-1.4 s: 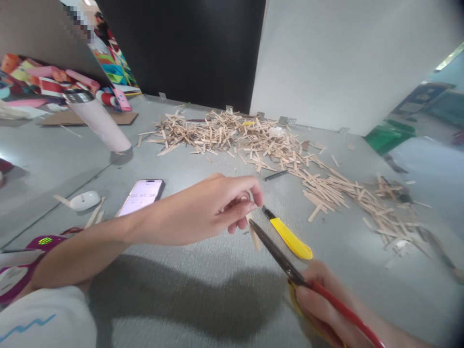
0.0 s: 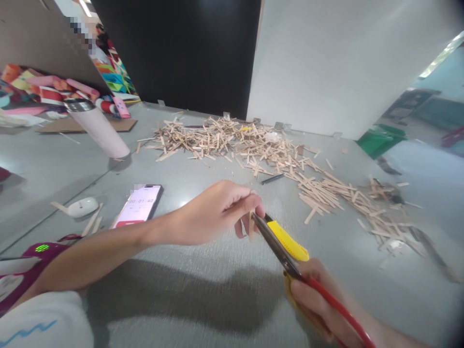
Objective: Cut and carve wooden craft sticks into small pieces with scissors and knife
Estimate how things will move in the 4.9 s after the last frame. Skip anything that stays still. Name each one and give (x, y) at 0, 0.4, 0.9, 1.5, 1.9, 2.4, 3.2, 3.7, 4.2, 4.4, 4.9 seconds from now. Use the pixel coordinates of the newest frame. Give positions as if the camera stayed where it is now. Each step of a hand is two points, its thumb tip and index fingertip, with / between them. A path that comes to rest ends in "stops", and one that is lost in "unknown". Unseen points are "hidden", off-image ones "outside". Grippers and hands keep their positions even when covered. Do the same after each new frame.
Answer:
wooden craft stick: (252, 223) (252, 223) (247, 228) (243, 228) (245, 230) (248, 229) (245, 229) (257, 205) (251, 213) (252, 209) (254, 203)
left hand: (259, 199)/(261, 223) (260, 200)/(261, 222) (264, 202)/(263, 225) (262, 207)/(257, 230) (262, 206)/(257, 228) (263, 204)/(260, 228) (264, 208)/(259, 231) (259, 228)/(268, 224) (245, 230)/(235, 235) (245, 222)/(231, 226) (248, 219)/(253, 221)
right hand: (288, 279)/(297, 295) (286, 275)/(300, 300) (290, 284)/(306, 318) (283, 277)/(297, 303) (280, 293)/(291, 305) (283, 283)/(292, 303) (287, 287)/(316, 312) (292, 281)/(308, 325) (281, 278)/(322, 321) (287, 264)/(317, 315) (300, 267)/(312, 320)

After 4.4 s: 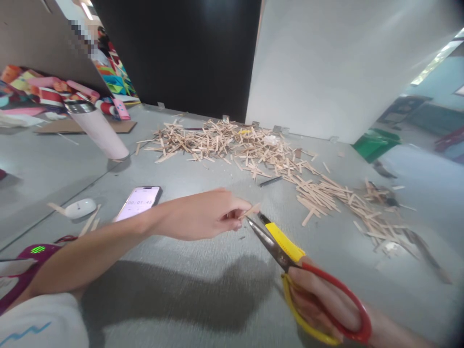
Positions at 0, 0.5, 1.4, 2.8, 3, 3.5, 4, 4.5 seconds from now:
red and yellow handled scissors: (289, 265) (292, 267) (281, 253) (292, 250) (299, 258) (302, 264) (304, 267) (301, 268)
wooden craft stick: (251, 211) (253, 205) (249, 215) (252, 186) (256, 188) (258, 191) (260, 194) (264, 197)
left hand: (243, 223)/(230, 228) (246, 220)/(252, 222) (233, 217)/(243, 230) (253, 196)/(258, 196) (258, 205)/(265, 195) (262, 211)/(269, 200) (265, 218)/(271, 205) (270, 220)/(273, 210)
right hand: (284, 265)/(314, 315) (298, 268)/(309, 321) (274, 255)/(308, 294) (290, 249)/(304, 293) (298, 261)/(316, 307) (298, 266)/(317, 313) (306, 277)/(311, 310) (295, 271)/(316, 325)

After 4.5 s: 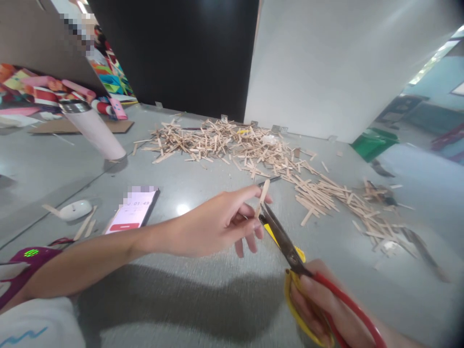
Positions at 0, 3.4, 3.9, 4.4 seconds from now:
red and yellow handled scissors: (300, 270) hidden (337, 205) (340, 205)
wooden craft stick: (262, 197) hidden (239, 206) (225, 202)
left hand: (268, 221)/(271, 211) (223, 192)/(225, 197) (226, 205)/(229, 212) (223, 188)/(226, 195)

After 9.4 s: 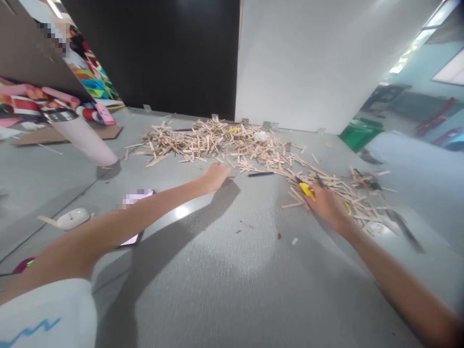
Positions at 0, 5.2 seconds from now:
left hand: (233, 183)/(233, 177) (243, 186)/(242, 177)
right hand: (307, 196)/(309, 191) (278, 174)/(275, 182)

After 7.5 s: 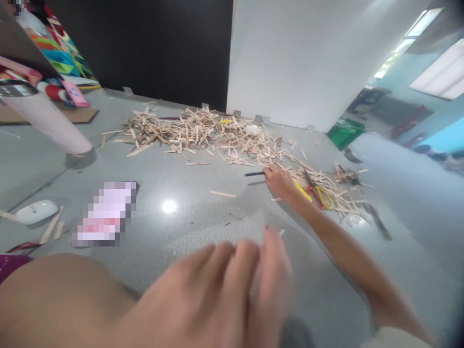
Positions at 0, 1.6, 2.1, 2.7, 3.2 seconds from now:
black pen: (257, 174) (258, 177) (259, 174) (274, 190) (269, 204)
wooden craft stick: (223, 194) (223, 194) (223, 194) (237, 210) (236, 213)
right hand: (269, 176)/(266, 176) (265, 185)/(266, 180) (268, 182)/(266, 177) (249, 192)/(254, 195) (239, 212)/(249, 213)

